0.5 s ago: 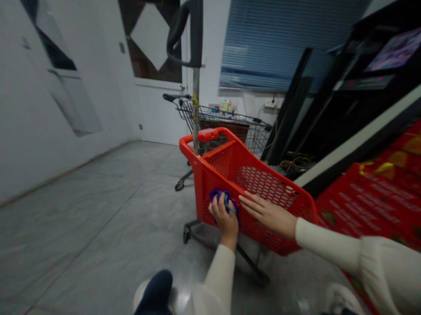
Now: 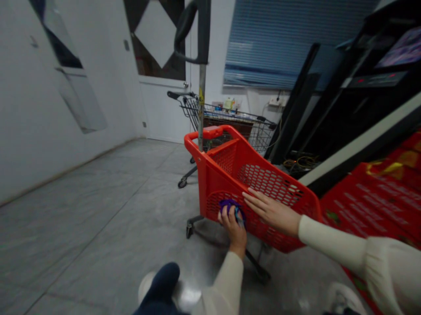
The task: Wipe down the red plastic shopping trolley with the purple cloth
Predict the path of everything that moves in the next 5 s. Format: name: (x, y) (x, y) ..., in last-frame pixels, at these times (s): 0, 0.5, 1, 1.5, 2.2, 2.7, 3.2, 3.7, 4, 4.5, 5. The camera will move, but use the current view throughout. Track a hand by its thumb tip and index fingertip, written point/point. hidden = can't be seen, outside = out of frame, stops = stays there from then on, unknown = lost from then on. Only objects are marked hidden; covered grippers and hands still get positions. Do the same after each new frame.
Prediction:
purple cloth: (231, 210) (232, 205) (241, 202) (240, 200) (255, 216) (256, 213) (258, 208) (255, 218) (260, 215) (227, 181) (199, 177)
red plastic shopping trolley: (250, 187) (248, 187) (249, 184) (248, 182) (247, 180) (247, 179) (246, 176) (247, 178) (248, 177) (249, 180) (254, 188)
left hand: (231, 209)/(229, 203) (235, 206)/(233, 200) (246, 205)/(245, 199) (250, 205)/(248, 200) (259, 219)/(260, 212) (259, 217)/(260, 211) (265, 215)/(266, 208) (262, 223)/(263, 217) (265, 218)/(266, 213) (242, 182)/(246, 177) (229, 167)/(229, 168)
right hand: (263, 210)/(242, 202) (263, 212)/(243, 200) (284, 216)/(266, 203) (284, 214)/(269, 204) (285, 217)/(265, 206) (279, 218)/(270, 196) (285, 218)/(275, 198) (286, 220)/(276, 200) (280, 204)/(269, 198) (279, 212)/(271, 203) (290, 225)/(282, 215)

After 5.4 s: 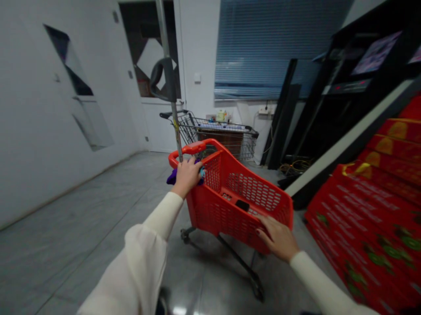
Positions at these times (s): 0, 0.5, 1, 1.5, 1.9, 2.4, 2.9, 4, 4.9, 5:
purple cloth: (179, 177) (191, 182) (187, 188) (195, 198) (208, 206) (208, 205) (210, 207) (207, 204) (220, 216) (212, 210)
red plastic shopping trolley: (230, 197) (233, 200) (232, 204) (230, 203) (230, 202) (231, 203) (226, 198) (224, 197) stops
left hand: (204, 170)/(201, 167) (209, 182)/(208, 179) (206, 185)/(204, 183) (210, 188)/(208, 186) (218, 194)/(215, 192) (226, 200)/(223, 198) (228, 201)/(224, 198) (227, 199)/(224, 198) (233, 206)/(231, 203) (225, 201)/(223, 198)
right hand: (258, 229)/(253, 218) (261, 231)/(257, 219) (237, 226)/(235, 210) (223, 220)/(224, 205) (224, 223)/(227, 207) (245, 231)/(248, 216) (244, 231)/(246, 219) (252, 237)/(253, 225) (256, 232)/(253, 228) (263, 231)/(259, 231)

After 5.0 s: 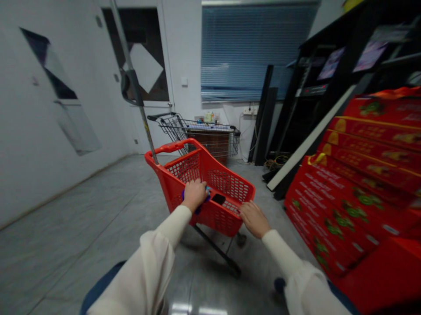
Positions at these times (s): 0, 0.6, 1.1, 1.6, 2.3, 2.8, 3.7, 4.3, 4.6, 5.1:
purple cloth: (196, 198) (188, 201) (194, 197) (202, 206) (188, 202) (180, 204) (170, 209) (184, 209) (195, 212) (186, 207)
red plastic shopping trolley: (203, 187) (203, 188) (207, 187) (212, 190) (203, 181) (202, 183) (208, 180) (219, 181) stops
left hand: (207, 190)/(205, 188) (202, 195)/(203, 193) (203, 185)/(201, 184) (212, 197)/(212, 195) (206, 199)/(206, 197) (195, 199)/(195, 195) (186, 200)/(186, 197) (199, 198)/(199, 198) (203, 199)/(204, 197) (196, 196)/(196, 195)
right hand: (237, 211)/(235, 212) (219, 224)/(218, 217) (224, 222)/(227, 221) (225, 229)/(228, 227) (221, 207)/(223, 204) (211, 213)/(216, 211) (209, 211)/(210, 213) (222, 210)/(219, 210) (229, 206)/(225, 210) (219, 207)/(218, 210)

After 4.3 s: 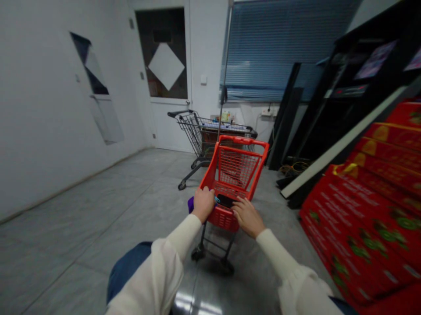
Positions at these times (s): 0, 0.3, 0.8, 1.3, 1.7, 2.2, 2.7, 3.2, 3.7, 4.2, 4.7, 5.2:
purple cloth: (196, 204) (207, 208) (199, 203) (201, 202) (209, 208) (205, 203) (206, 207) (204, 212) (200, 211) (200, 211) (200, 212) (198, 204)
red plastic shopping trolley: (233, 181) (233, 181) (235, 182) (237, 181) (239, 182) (241, 181) (241, 183) (243, 185) (245, 187) (247, 187) (250, 188) (254, 192)
right hand: (234, 210)/(231, 210) (241, 208)/(237, 210) (231, 207)/(229, 210) (233, 208)/(230, 210) (234, 208)/(231, 209) (231, 212)/(227, 205) (225, 215)/(223, 205) (230, 212)/(226, 202) (222, 211)/(220, 202) (231, 198)/(232, 197) (236, 195)/(238, 197) (237, 194)/(239, 197)

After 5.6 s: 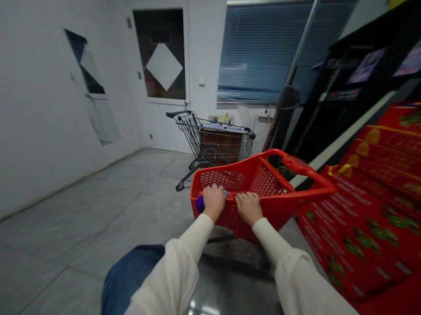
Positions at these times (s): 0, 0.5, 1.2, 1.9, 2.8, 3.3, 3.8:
purple cloth: (205, 203) (200, 201) (197, 199) (215, 197) (216, 198) (224, 195) (231, 197)
red plastic shopping trolley: (252, 196) (245, 196) (238, 195) (239, 194) (238, 194) (234, 193) (232, 193)
left hand: (219, 190)/(217, 190) (215, 190)/(214, 189) (212, 187)/(208, 187) (227, 188)/(224, 187) (230, 187)/(226, 186) (236, 185)/(231, 185) (241, 183)/(236, 183)
right hand: (236, 197)/(236, 200) (227, 199)/(227, 199) (234, 197)/(234, 197) (244, 195)/(243, 196) (261, 193)/(258, 192) (254, 191)/(250, 190) (261, 191)/(259, 188)

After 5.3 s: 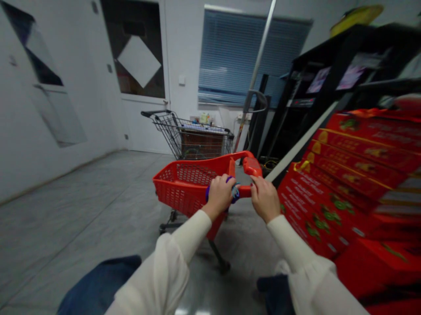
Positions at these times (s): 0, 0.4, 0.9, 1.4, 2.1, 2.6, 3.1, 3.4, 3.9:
purple cloth: (222, 191) (221, 188) (221, 191) (214, 192) (207, 190) (205, 191) (178, 186) (175, 188) (190, 185)
red plastic shopping trolley: (206, 190) (204, 186) (204, 186) (205, 186) (207, 187) (210, 187) (212, 185) (215, 184) (220, 186)
left hand: (236, 185)/(232, 184) (233, 181)/(229, 180) (227, 180)/(224, 179) (223, 179)/(220, 179) (214, 176)/(212, 179) (211, 177)/(208, 179) (199, 173)/(196, 174) (200, 171)/(198, 172) (208, 167)/(204, 168)
right hand: (252, 185)/(249, 176) (244, 183)/(240, 175) (240, 181)/(235, 172) (242, 181)/(234, 174) (237, 185)/(235, 172) (233, 180)/(231, 169) (222, 177)/(220, 170) (228, 176)/(226, 169) (225, 178)/(221, 171)

